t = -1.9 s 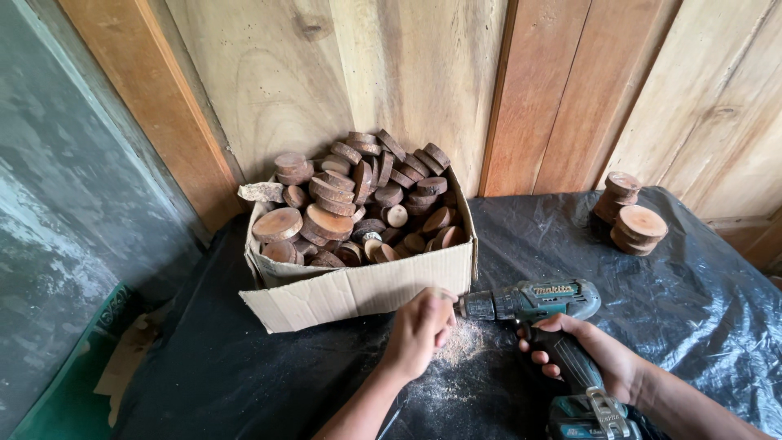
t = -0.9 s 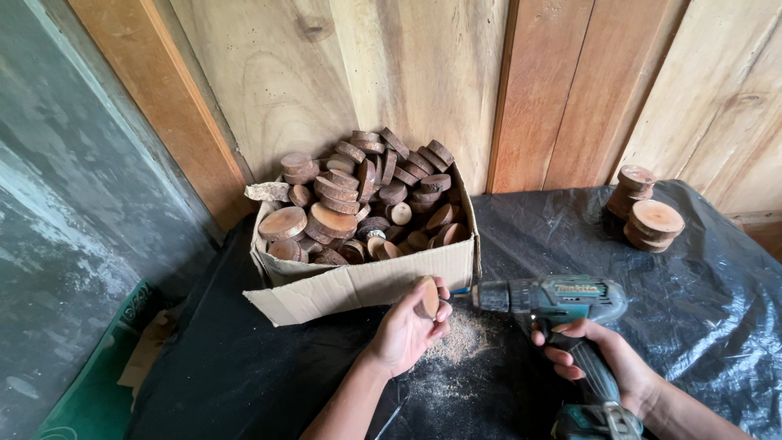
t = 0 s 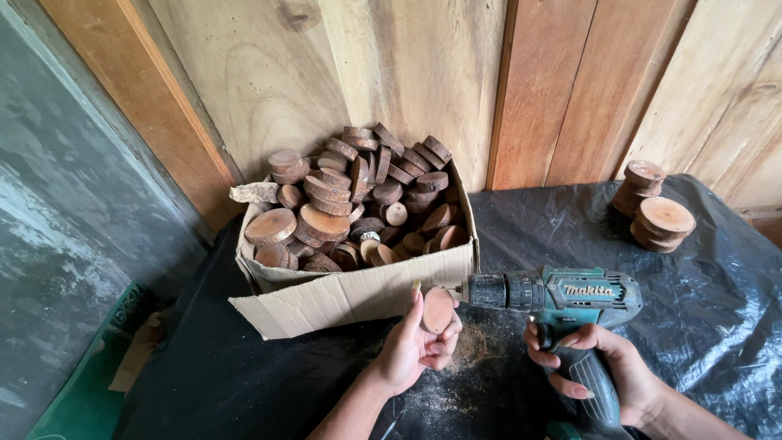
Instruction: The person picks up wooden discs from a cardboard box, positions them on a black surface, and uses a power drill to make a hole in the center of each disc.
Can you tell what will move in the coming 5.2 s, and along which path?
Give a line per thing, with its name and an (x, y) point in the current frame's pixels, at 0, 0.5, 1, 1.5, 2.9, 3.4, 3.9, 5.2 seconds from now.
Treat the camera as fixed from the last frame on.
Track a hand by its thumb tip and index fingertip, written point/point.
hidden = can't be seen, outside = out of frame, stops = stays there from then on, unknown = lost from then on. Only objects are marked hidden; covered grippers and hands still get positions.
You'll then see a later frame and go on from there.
small pinkish wooden disc: (436, 310) (438, 299) (446, 306) (446, 309) (448, 309) (445, 306) (442, 303) (421, 303)
left hand: (417, 293)/(442, 339) (441, 307)/(451, 310) (456, 319)/(462, 307) (460, 319)/(463, 309) (462, 323)/(463, 312) (455, 317)/(457, 309) (447, 312)/(453, 312) (394, 292)/(443, 302)

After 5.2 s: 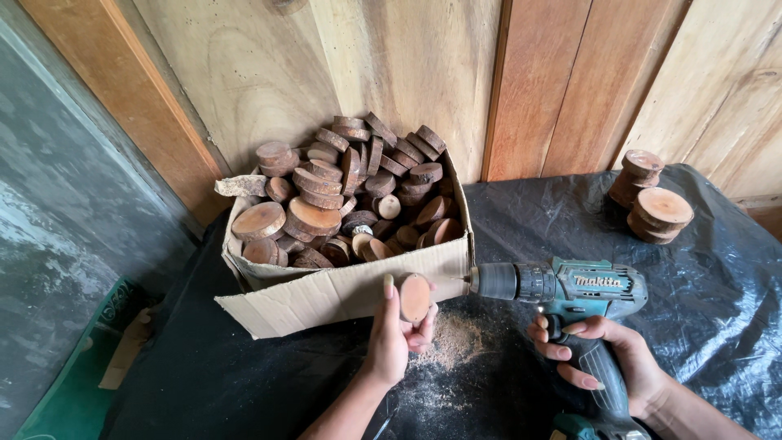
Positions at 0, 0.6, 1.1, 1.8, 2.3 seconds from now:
teal Makita cordless drill: (583, 310) (558, 312) (552, 313) (553, 329) (571, 303)
small pinkish wooden disc: (414, 298) (432, 318) (437, 317) (441, 306) (449, 305)
left hand: (386, 288)/(437, 297) (462, 326)/(431, 288) (466, 327)/(436, 292) (466, 330)/(435, 282) (426, 305)/(454, 309)
right hand: (574, 331)/(543, 332) (554, 331)/(529, 336) (542, 327)/(524, 341) (546, 351)/(561, 358) (472, 363)/(474, 270)

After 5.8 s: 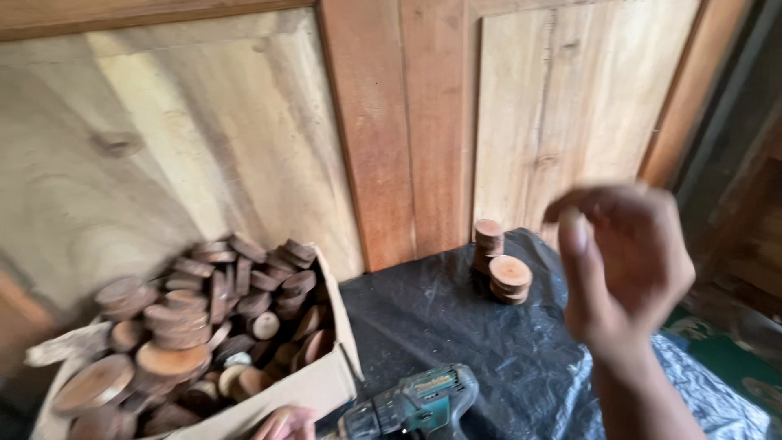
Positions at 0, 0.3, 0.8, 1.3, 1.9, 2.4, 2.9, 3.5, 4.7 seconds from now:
wooden disc with dark center spot: (250, 383) (250, 383) (250, 383) (250, 383) hidden hidden (249, 356) (224, 363) outside
left hand: (304, 419)/(309, 416) (296, 436)/outside outside outside (218, 387)/(229, 360) (226, 397)/(251, 390) (245, 390)/(235, 343) (269, 388)/(233, 345) outside/(319, 433)
right hand: (558, 225)/(575, 203) (455, 414)/(510, 419) outside outside (494, 410)/(495, 407) unknown

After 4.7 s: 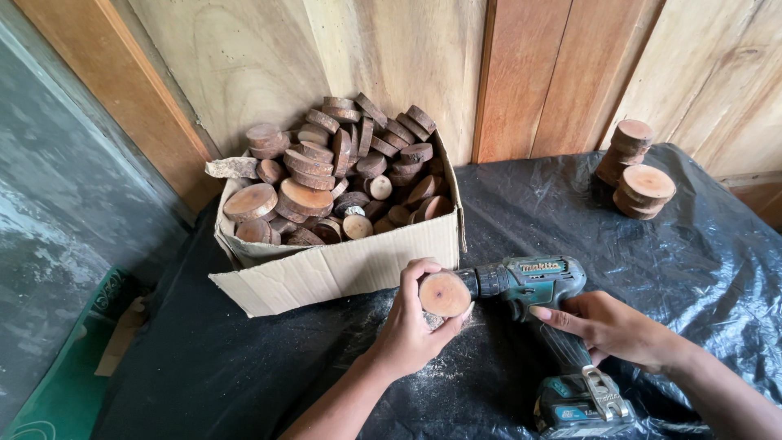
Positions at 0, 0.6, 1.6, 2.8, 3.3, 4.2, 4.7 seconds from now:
teal Makita cordless drill: (540, 298) (539, 297) (672, 249) (563, 281) stops
wooden disc with dark center spot: (444, 296) (438, 286) (424, 282) (418, 270) (417, 271) (419, 274) (415, 278)
left hand: (466, 314)/(439, 267) (459, 312)/(446, 271) (406, 264)/(442, 263) (393, 259)/(442, 287) (390, 258)/(440, 288) (402, 261)/(443, 262) (398, 270)/(436, 292)
right hand: (536, 316)/(581, 331) (538, 315)/(529, 326) (696, 254)/(619, 247) (556, 296)/(524, 298) stops

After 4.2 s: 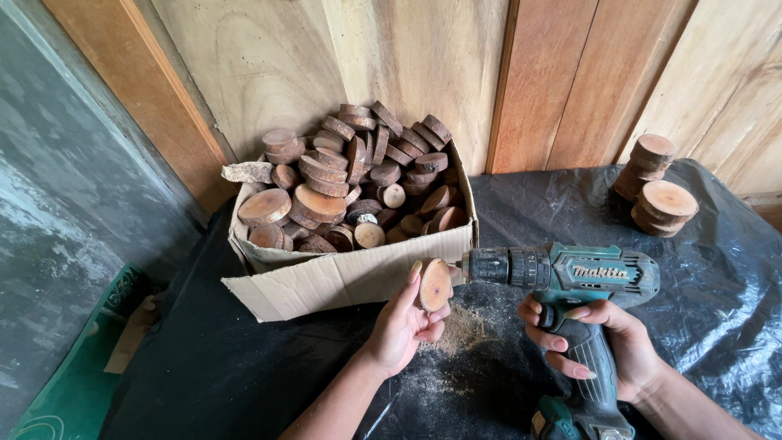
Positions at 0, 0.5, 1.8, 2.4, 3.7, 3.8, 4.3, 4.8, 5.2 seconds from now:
wooden disc with dark center spot: (434, 286) (430, 290) (427, 294) (426, 294) stops
left hand: (417, 273)/(459, 275) (414, 282)/(451, 305) (416, 285)/(431, 304) (412, 289)/(443, 283) (418, 289)/(431, 299) (412, 294)/(433, 290) (414, 292)/(427, 296) (408, 294)/(427, 300) (415, 291)/(430, 297)
right hand: (577, 315)/(541, 314) (573, 319)/(540, 319) (569, 317)/(540, 321) (570, 317)/(539, 321) (558, 317)/(536, 328) (560, 317)/(535, 326) (557, 325)/(529, 328) stops

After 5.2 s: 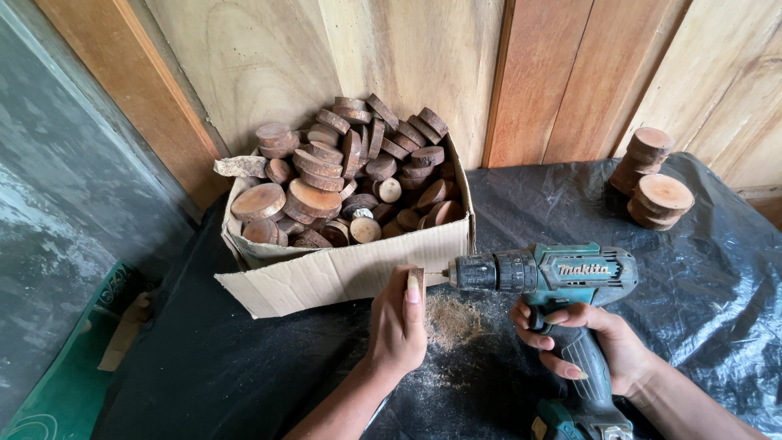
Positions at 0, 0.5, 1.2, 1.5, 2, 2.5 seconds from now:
right hand: (554, 321)/(529, 319) (556, 324)/(527, 321) (559, 317)/(533, 317) (558, 317)/(534, 316) (558, 317)/(535, 320) (560, 321)/(548, 329)

